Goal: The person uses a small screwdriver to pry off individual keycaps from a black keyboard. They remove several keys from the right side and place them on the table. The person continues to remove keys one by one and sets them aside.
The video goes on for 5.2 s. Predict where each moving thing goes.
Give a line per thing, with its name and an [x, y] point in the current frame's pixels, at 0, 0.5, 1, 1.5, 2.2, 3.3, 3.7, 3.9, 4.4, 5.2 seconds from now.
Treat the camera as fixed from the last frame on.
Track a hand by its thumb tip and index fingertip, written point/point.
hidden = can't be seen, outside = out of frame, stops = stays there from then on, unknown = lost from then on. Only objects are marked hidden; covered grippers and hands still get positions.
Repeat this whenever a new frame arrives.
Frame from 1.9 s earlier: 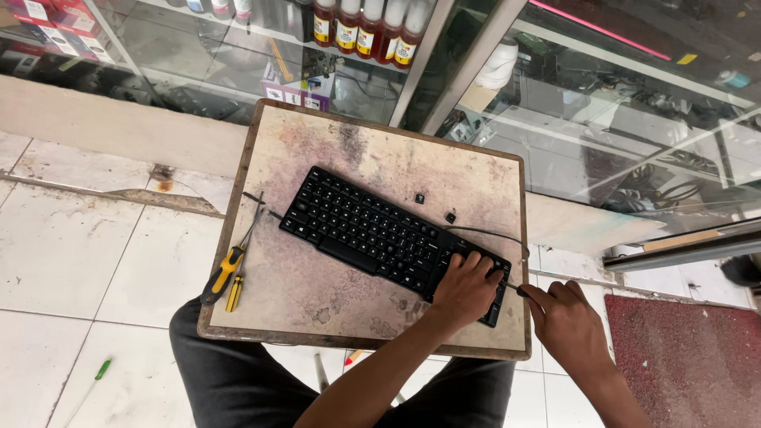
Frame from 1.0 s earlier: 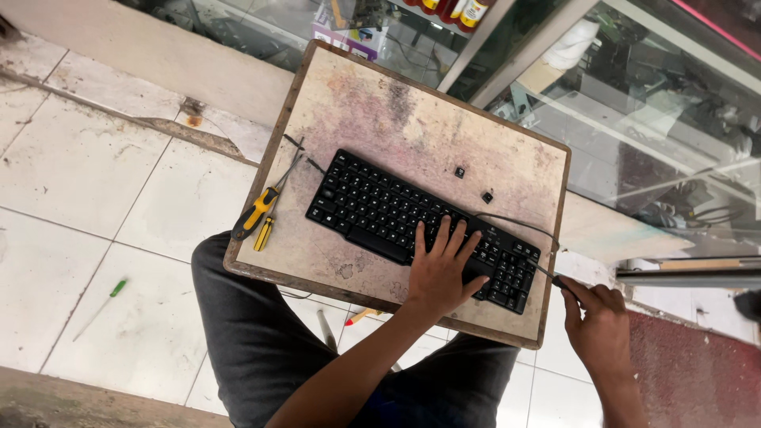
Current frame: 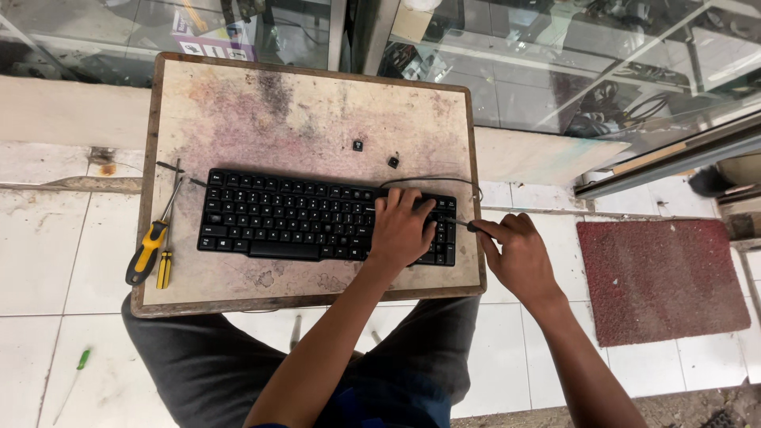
black-handled screwdriver: [472, 227] [466, 228] [459, 229] [482, 231] [485, 229] [481, 220] [479, 219] [480, 217] [486, 218] [472, 213]
black square keycap: hidden hidden hidden hidden [425, 199] [348, 166] [321, 154] stops
left hand: [434, 221]/[431, 203] [445, 223]/[443, 215] [443, 218]/[443, 217] [446, 222]/[443, 213] [432, 200]/[430, 195] [338, 150]/[339, 142] [430, 227]/[439, 223] [426, 230]/[439, 224] [448, 223]/[448, 210] [453, 215]/[447, 208]
right hand: [481, 233]/[473, 224] [465, 241]/[453, 233] [471, 244]/[460, 237] [489, 237]/[480, 229] [495, 240]/[484, 235] [490, 228]/[482, 221] [482, 224]/[480, 220] [483, 217]/[479, 214] [486, 222]/[482, 213] [476, 219]/[472, 211]

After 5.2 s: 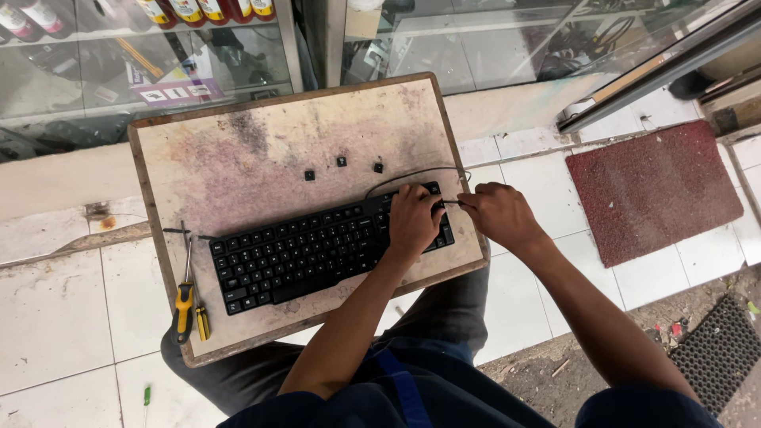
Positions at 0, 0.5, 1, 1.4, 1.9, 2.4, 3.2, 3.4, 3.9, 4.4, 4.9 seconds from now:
black-handled screwdriver: [461, 202] [470, 226] [464, 227] [451, 234] [454, 234] [454, 240] [453, 229] [461, 231] [460, 234] [468, 228] [464, 232]
black square keycap: hidden [421, 199] [277, 170] stops
black square keycap: hidden hidden hidden hidden hidden hidden hidden hidden [331, 186] [315, 194] [315, 194]
left hand: [444, 205]/[437, 198] [427, 197]/[421, 193] [279, 165]/[271, 156] [411, 227]/[408, 212] [420, 224]/[414, 223] [279, 195]/[279, 193] [429, 224]/[421, 216] [428, 224]/[420, 217] [342, 187]/[340, 184] [388, 206]/[386, 195] [435, 214]/[431, 212]
right hand: [466, 206]/[460, 200] [471, 231]/[471, 219] [467, 233]/[465, 221] [454, 239]/[448, 227] [455, 238]/[448, 227] [457, 244]/[453, 233] [457, 235]/[450, 227] [465, 235]/[459, 225] [463, 238]/[458, 227] [473, 235]/[468, 224] [467, 239]/[464, 228]

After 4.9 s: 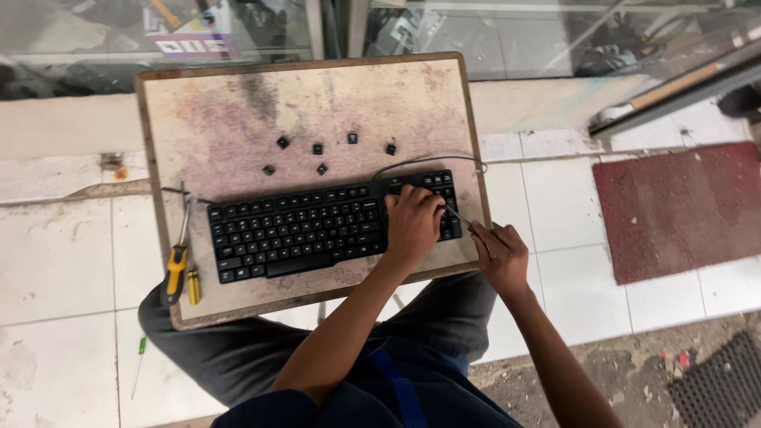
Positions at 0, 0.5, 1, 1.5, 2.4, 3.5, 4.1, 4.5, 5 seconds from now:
black-handled screwdriver: [472, 227] [488, 226] [485, 224] [483, 227] [479, 231] [468, 239] [463, 235] [462, 246] [456, 244]
left hand: [444, 204]/[440, 201] [360, 170]/[352, 155] [460, 218]/[452, 198] [457, 201]/[453, 202] [449, 212]/[444, 208] [444, 213]/[436, 209] [436, 224]/[429, 217] [356, 176]/[355, 162] [430, 232]/[426, 231]
right hand: [474, 234]/[473, 223] [492, 234]/[489, 222] [487, 229]/[482, 219] [486, 233]/[485, 222] [482, 238]/[478, 225] [471, 245]/[469, 234] [471, 247]/[465, 238] [465, 251]/[461, 241] [461, 252]/[454, 241]

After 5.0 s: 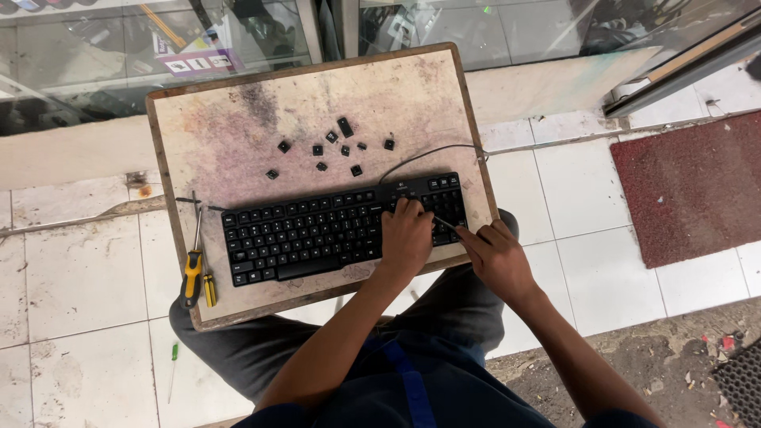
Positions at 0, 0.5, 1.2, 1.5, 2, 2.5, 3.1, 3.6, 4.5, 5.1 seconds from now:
black-handled screwdriver: [458, 231] [463, 236] [465, 250] [482, 244] [467, 246] [484, 247] [488, 253] [473, 247] [468, 224] [479, 236]
long black keycap: hidden hidden hidden hidden hidden hidden hidden hidden [351, 164] [330, 176]
left hand: [433, 221]/[429, 221] [410, 206]/[404, 193] [392, 182]/[386, 189] [364, 175]/[363, 180] [442, 225]/[433, 231] [402, 188]/[399, 174] [458, 241]/[454, 234] [424, 226]/[419, 208] [356, 164]/[351, 154] [446, 218]/[441, 211]
right hand: [463, 239]/[455, 228] [468, 244]/[464, 232] [465, 257]/[465, 246] [485, 251]/[483, 240] [472, 254]/[468, 244] [486, 255]/[485, 243] [493, 259]/[490, 250] [477, 254]/[475, 244] [471, 231]/[468, 219] [484, 243]/[480, 231]

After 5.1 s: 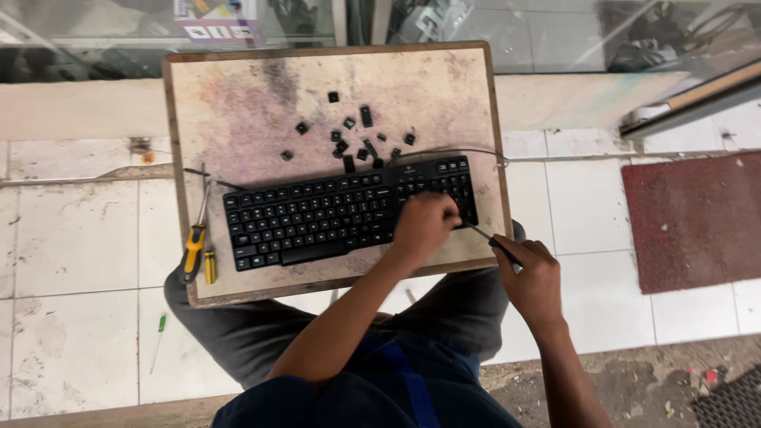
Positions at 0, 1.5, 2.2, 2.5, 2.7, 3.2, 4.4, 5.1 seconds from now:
black-handled screwdriver: [493, 243] [464, 171] [464, 173] [518, 208] [477, 236] [492, 225] [473, 204] [464, 196]
black square keycap: [458, 220] [361, 162] stops
left hand: [459, 220]/[454, 213] [393, 246]/[365, 210] [406, 242]/[386, 203] [402, 244]/[392, 207] [402, 246]/[394, 210] [439, 238]/[434, 207] [437, 216]/[439, 186] [437, 217]/[438, 186]
right hand: [497, 250]/[495, 238] [467, 182]/[470, 161] [463, 184]/[469, 164] [514, 228]/[529, 212] [483, 249]/[483, 236] [499, 224]/[499, 220] [474, 205]/[476, 201] [464, 196]/[464, 190]

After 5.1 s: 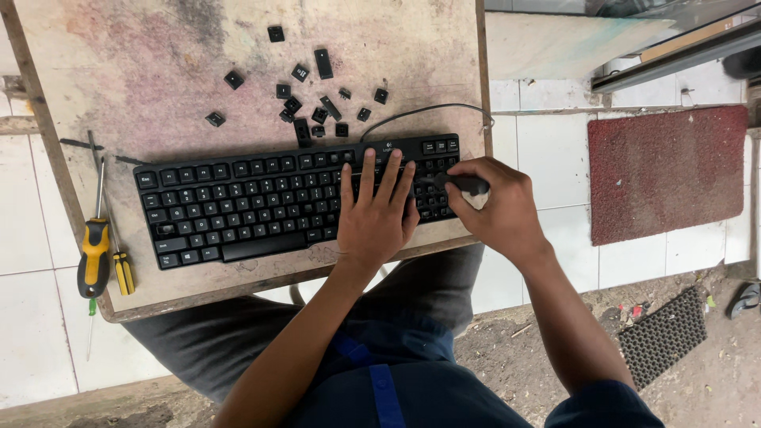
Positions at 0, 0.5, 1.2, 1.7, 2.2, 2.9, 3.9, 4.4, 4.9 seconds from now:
left hand: [412, 198]/[415, 162] [413, 198]/[416, 162] [413, 199]/[415, 165] [414, 198]/[415, 164] [446, 173]/[454, 154] [466, 186]/[455, 158] [423, 207]/[423, 156] [423, 204]/[422, 156] [449, 162]/[435, 170]
right hand: [450, 182]/[450, 174] [464, 168]/[461, 172] [455, 182]/[444, 166] [461, 169]/[462, 171] [465, 181]/[449, 175] [460, 185]/[454, 172] [482, 163]/[475, 151] [480, 160]/[472, 148] [444, 171]/[453, 163]

